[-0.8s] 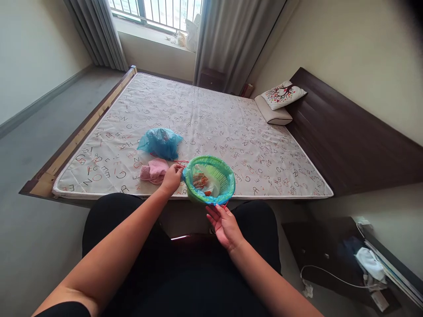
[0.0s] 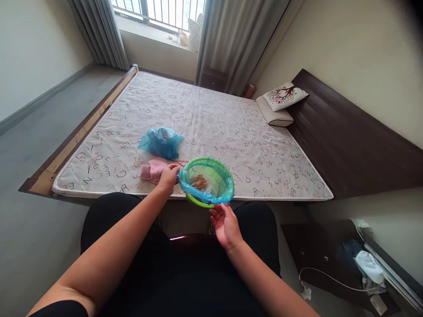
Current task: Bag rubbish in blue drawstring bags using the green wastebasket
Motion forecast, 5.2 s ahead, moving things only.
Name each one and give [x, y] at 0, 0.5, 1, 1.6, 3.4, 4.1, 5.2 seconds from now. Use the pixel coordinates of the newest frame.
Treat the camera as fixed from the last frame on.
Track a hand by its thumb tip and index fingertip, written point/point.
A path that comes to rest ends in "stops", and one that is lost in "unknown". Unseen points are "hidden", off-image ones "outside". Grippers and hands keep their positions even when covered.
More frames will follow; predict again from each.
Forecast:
blue drawstring rubbish bag: [206, 183] [208, 185] [210, 187] [210, 185] [213, 167] [214, 175] [209, 176]
left hand: [182, 166]/[179, 167] [189, 168]/[185, 169] [191, 168]/[191, 168] [194, 172]/[194, 169] [195, 169]/[193, 173] [194, 167]/[191, 165] [186, 171]/[186, 170]
right hand: [221, 203]/[222, 204] [243, 188]/[247, 188] [243, 168]/[241, 165] [242, 152]/[240, 145] [255, 116]/[252, 110] [227, 168]/[236, 163] [228, 145]/[231, 142]

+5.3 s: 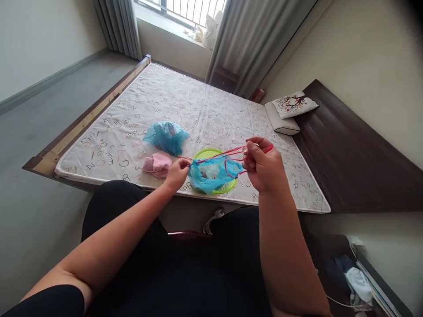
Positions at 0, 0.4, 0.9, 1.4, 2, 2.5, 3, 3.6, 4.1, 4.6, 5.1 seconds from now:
blue drawstring rubbish bag: [213, 173] [227, 171] [219, 173] [220, 167] [221, 163] [222, 164] [213, 168] [217, 176] [212, 182] [206, 183] [205, 174]
left hand: [189, 167]/[190, 165] [232, 173]/[231, 162] [195, 120]/[193, 125] [171, 121]/[177, 121] [187, 123]/[175, 110] [187, 129]/[174, 116] [171, 123]/[167, 118] [216, 140]/[222, 140] [225, 158]/[226, 169] [230, 177]/[225, 174] [241, 195]/[231, 194]
right hand: [246, 142]/[249, 141] [241, 152]/[238, 149] [284, 152]/[283, 163] [289, 160]/[292, 157] [281, 163]/[289, 146] [281, 163]/[286, 148] [283, 165]/[286, 155] [255, 162]/[253, 158] [227, 160]/[233, 170] [229, 167]/[224, 160] [216, 162]/[215, 159]

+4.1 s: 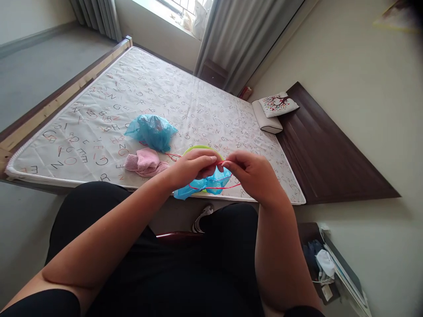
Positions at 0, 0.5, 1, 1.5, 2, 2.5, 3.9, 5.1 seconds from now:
blue drawstring rubbish bag: [205, 184] [199, 185] [197, 176] [202, 192] [198, 186] [194, 186] [198, 188] [198, 187]
left hand: [219, 159]/[220, 170] [224, 179]/[218, 175] [235, 197]/[224, 195] [227, 173]/[222, 180] [215, 155]/[210, 155] [214, 155]/[209, 156] [218, 169]/[213, 167] [212, 153]/[206, 164]
right hand: [221, 161]/[226, 171] [223, 168]/[218, 161] [209, 163]/[208, 159] [224, 161]/[218, 165] [212, 163]/[217, 162] [208, 164]/[206, 165] [208, 167]/[210, 168] [213, 164]/[213, 162]

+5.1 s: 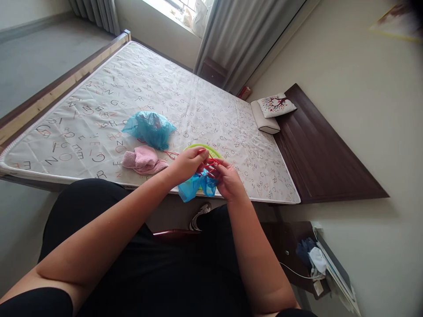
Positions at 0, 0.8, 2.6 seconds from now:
blue drawstring rubbish bag: [197, 185] [205, 170] [108, 104]
left hand: [211, 151]/[206, 162] [181, 150]/[172, 155] [131, 118]/[121, 94]
right hand: [213, 162]/[212, 160] [255, 163]/[257, 162] [183, 216]/[177, 214]

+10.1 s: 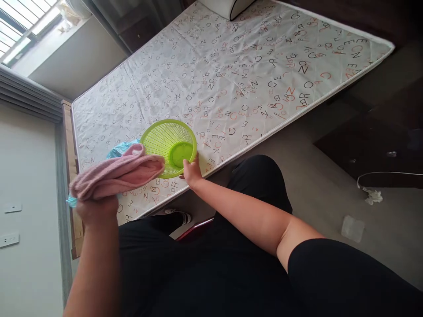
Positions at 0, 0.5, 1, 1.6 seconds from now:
green plastic wastebasket: hidden [178, 141] [180, 130] [180, 130]
pink cloth: [116, 174] [159, 179] [171, 165] [166, 167]
left hand: [82, 181]/[91, 166] [155, 186]/[148, 181] [171, 171]/[174, 166] [141, 171]/[141, 173]

